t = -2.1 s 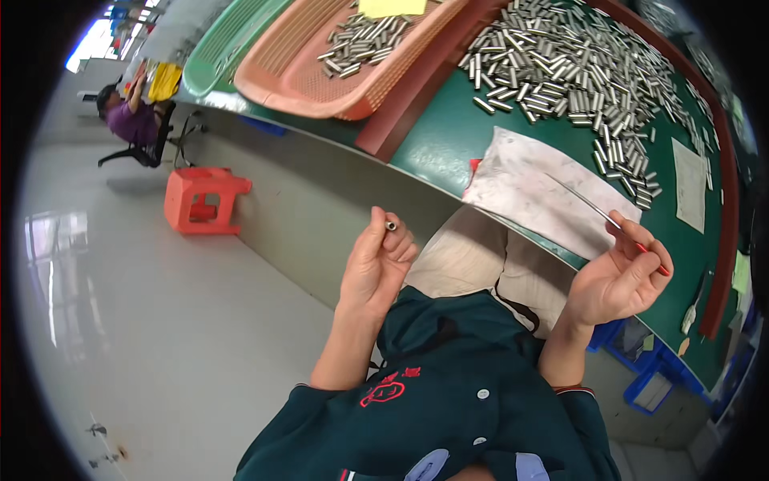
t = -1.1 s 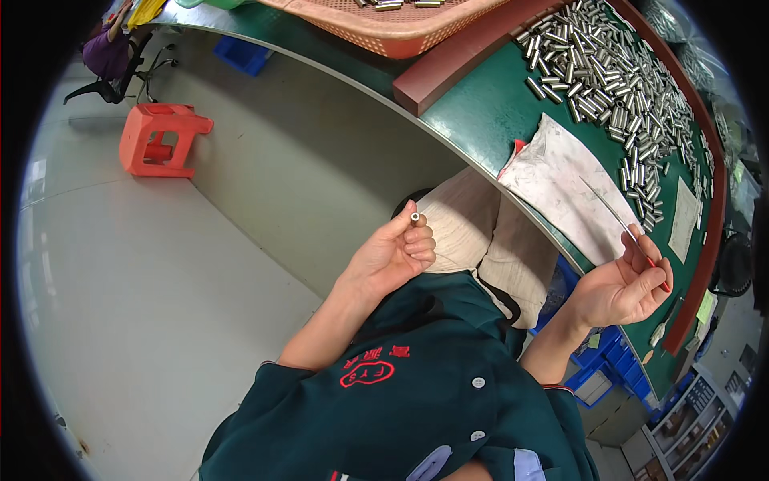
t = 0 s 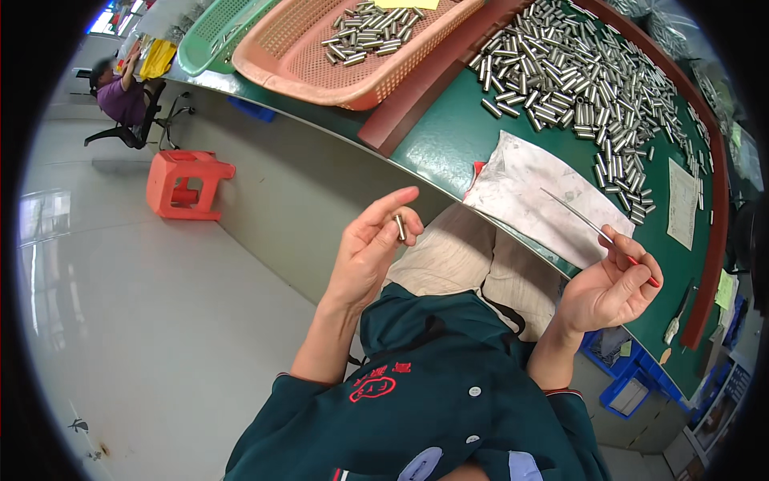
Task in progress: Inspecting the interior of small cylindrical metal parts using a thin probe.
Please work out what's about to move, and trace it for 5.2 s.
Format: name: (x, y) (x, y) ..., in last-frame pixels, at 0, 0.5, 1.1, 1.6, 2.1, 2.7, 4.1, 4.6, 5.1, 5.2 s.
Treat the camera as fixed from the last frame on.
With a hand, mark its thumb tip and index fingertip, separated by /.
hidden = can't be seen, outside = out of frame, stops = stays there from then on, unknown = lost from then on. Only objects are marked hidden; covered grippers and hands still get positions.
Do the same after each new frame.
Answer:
thin metal probe with red handle: (603, 234) (595, 244) (604, 246) (604, 247) (470, 285) (408, 266) (401, 266) (390, 275) (403, 266) (404, 266)
small silver metal cylinder: (400, 227) (353, 190) hidden hidden hidden hidden hidden hidden hidden hidden
small silver metal cylinder: (600, 176) (600, 176) (600, 176) (596, 169) (373, 227) (376, 245) (364, 232) (361, 230) (366, 235) (369, 238)
left hand: (395, 222)/(413, 197) (357, 189)/(361, 155) (539, 106)/(549, 99) (581, 163)/(592, 157) (357, 232)/(367, 228) (366, 247)/(371, 242) (355, 239)/(359, 231) (356, 238)/(357, 232) (353, 237)/(367, 233) (354, 240)/(370, 236)
right hand: (647, 276)/(642, 252) (633, 272)/(635, 260) (621, 263)/(627, 257) (620, 264)/(624, 258) (483, 310)/(491, 302) (424, 282)/(421, 280) (410, 289)/(411, 280) (395, 311)/(398, 292) (416, 288)/(415, 278) (407, 294)/(414, 277)

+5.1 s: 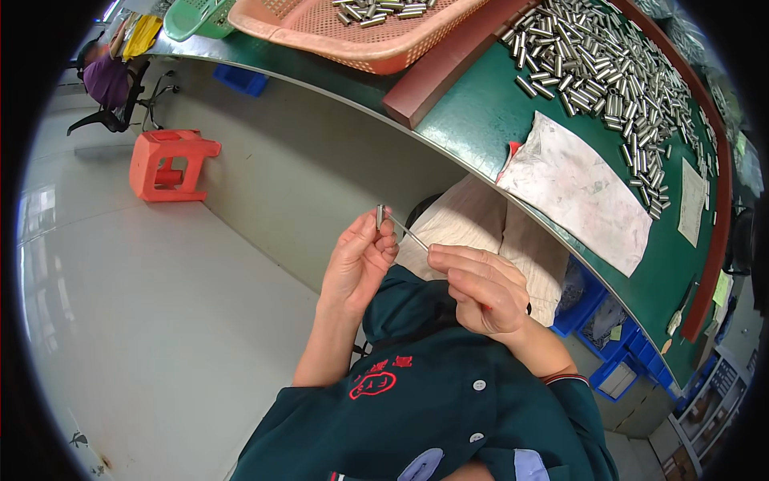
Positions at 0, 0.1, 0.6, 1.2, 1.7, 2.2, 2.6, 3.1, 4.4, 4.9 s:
thin metal probe with red handle: (433, 254) (433, 254) (421, 256) (433, 260) (441, 267) (433, 265) (441, 280) (436, 264) (633, 221) (621, 212)
small silver metal cylinder: (380, 215) (382, 219) (369, 210) (380, 217) (388, 221) (388, 216) (382, 214) (388, 221) hidden (393, 205)
left hand: (364, 218)/(380, 213) (366, 220)/(383, 217) (362, 215)/(371, 207) (372, 221)/(374, 209) (380, 226)/(378, 214) (380, 225)/(378, 215) (367, 218)/(370, 211) (372, 220)/(384, 220) (528, 180)/(524, 169) (375, 185)/(383, 222)
right hand: (444, 277)/(449, 268) (433, 283)/(447, 267) (426, 282)/(434, 271) (438, 279)/(447, 272) (434, 284)/(448, 275) (439, 301)/(440, 292) (449, 330)/(455, 321) (454, 286)/(450, 287) (653, 248)/(659, 229) (660, 256)/(663, 231)

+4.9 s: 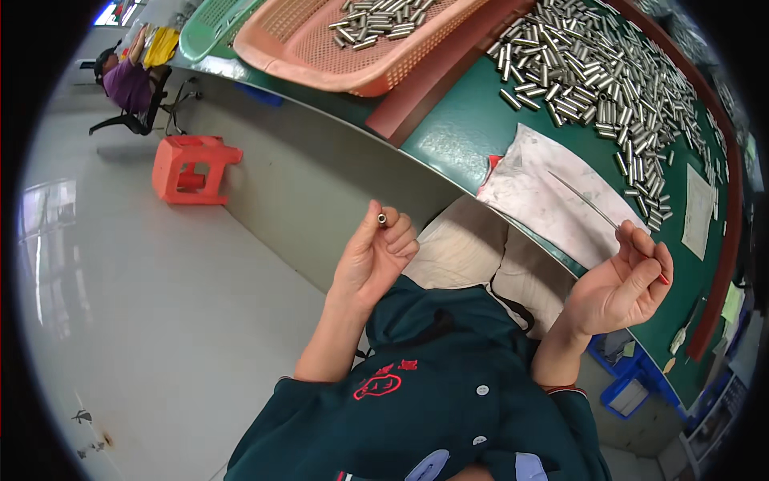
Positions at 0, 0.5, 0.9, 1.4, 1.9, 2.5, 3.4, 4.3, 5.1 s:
thin metal probe with red handle: (613, 224) (617, 227) (434, 246) (441, 240) (445, 242) (453, 251) (462, 248) (464, 253) (428, 259)
small silver metal cylinder: (381, 219) (380, 224) (384, 231) (386, 237) (382, 239) (387, 238) (401, 235) (402, 234) (389, 229)
left hand: (369, 200)/(377, 234) (371, 213)/(379, 235) (372, 216)/(379, 241) (375, 221)/(377, 248) (374, 220)/(372, 254) (376, 220)/(378, 255) (387, 234)/(393, 231) (390, 235)/(395, 227) (373, 222)/(387, 235)
right hand: (654, 270)/(658, 243) (662, 276)/(662, 246) (489, 266)/(481, 250) (484, 249)/(477, 236) (497, 247)/(487, 234) (503, 263)/(500, 247) (510, 259)/(504, 247) (506, 271)/(501, 259) (419, 300)/(421, 304)

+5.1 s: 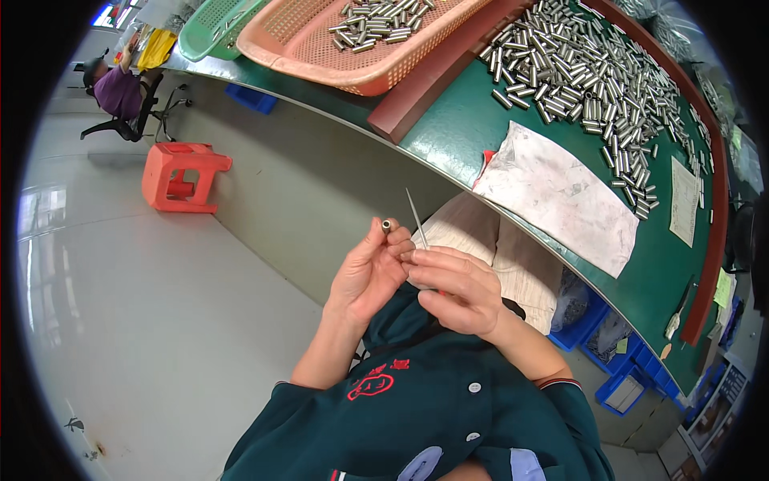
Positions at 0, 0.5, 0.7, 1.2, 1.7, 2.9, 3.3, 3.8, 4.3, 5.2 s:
thin metal probe with red handle: (427, 250) (426, 233) (434, 234) (450, 241) (431, 231) (615, 265) (627, 266) (627, 268) (449, 258) (412, 251)
small silver metal cylinder: (386, 225) (374, 234) (376, 232) (379, 232) (392, 239) (345, 55) hidden hidden hidden hidden
small silver metal cylinder: (607, 158) (607, 158) (607, 158) (607, 158) (607, 158) (607, 158) (607, 158) (605, 171) (395, 215) (385, 217)
left hand: (370, 219)/(383, 231) (356, 233)/(368, 230) (361, 235)/(369, 220) (368, 233)/(378, 214) (380, 242)/(387, 215) (338, 65)/(337, 39) (586, 158)/(593, 152) (592, 174)/(588, 166) (389, 224)/(385, 214) (385, 228)/(378, 219)
right hand: (418, 292)/(421, 294) (417, 255)/(413, 249) (432, 250)/(435, 244) (457, 249)/(451, 242) (423, 250)/(422, 241) (648, 290)/(646, 276) (649, 284)/(652, 271) (647, 285)/(649, 273) (452, 304)/(461, 294) (408, 287)/(415, 267)

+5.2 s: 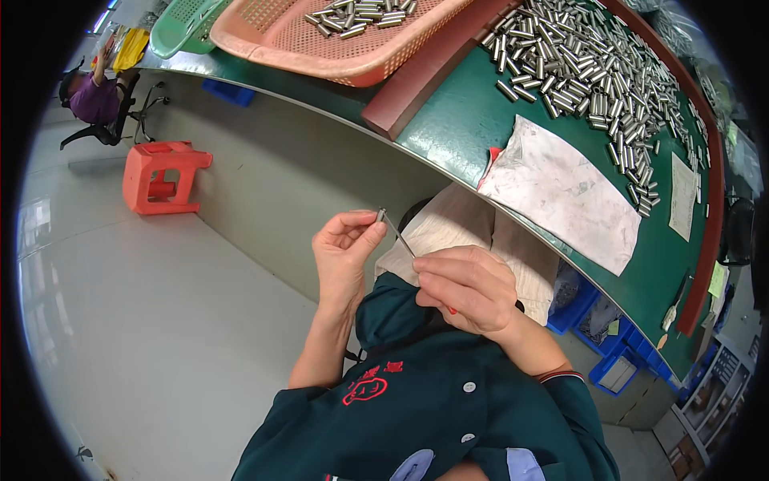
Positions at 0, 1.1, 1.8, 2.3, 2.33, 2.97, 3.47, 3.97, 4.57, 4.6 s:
small silver metal cylinder: (380, 216) (366, 216) (364, 216) (370, 224) (370, 224) (377, 228) (369, 224) stops
left hand: (380, 228)/(373, 218) (361, 225)/(357, 218) (358, 225)/(356, 218) (355, 225)/(366, 219) (356, 225)/(366, 220) (364, 230)/(373, 227) (357, 227)/(365, 221) (353, 226)/(362, 219) (359, 229)/(368, 223) (359, 228)/(368, 222)
right hand: (412, 296)/(420, 277) (412, 293)/(421, 286) (417, 299)/(425, 290) (419, 297)/(427, 289) (418, 297)/(426, 289) (412, 302)/(429, 284) (424, 298)/(428, 291) (446, 287)/(446, 287) (433, 293)/(439, 281) (433, 293)/(438, 283)

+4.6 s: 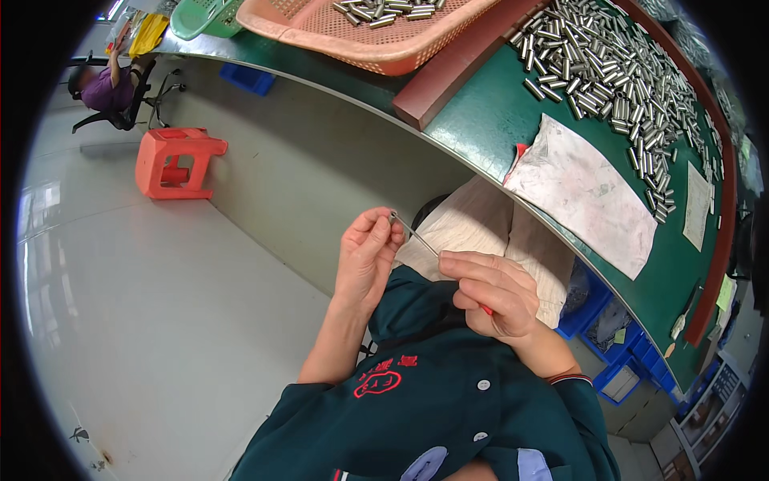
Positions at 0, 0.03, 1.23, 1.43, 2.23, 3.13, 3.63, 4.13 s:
thin metal probe with red handle: (441, 257) (440, 258) (452, 264) (452, 264) (420, 253) (441, 261) (619, 246) (638, 231)
small silver metal cylinder: (392, 216) (391, 217) (396, 224) (399, 230) (379, 208) (389, 210) (448, 197) hidden
left hand: (379, 220)/(388, 214) (379, 219)/(388, 214) (380, 215)/(395, 224) (385, 219)/(400, 229) (363, 212)/(376, 207) (369, 215)/(380, 207) (432, 196)/(423, 180) (538, 182)/(540, 175)
right hand: (454, 287)/(461, 275) (454, 287)/(461, 276) (468, 290)/(477, 286) (474, 296)/(478, 288) (427, 282)/(426, 271) (445, 297)/(457, 285) (639, 303)/(648, 288) (657, 267)/(657, 251)

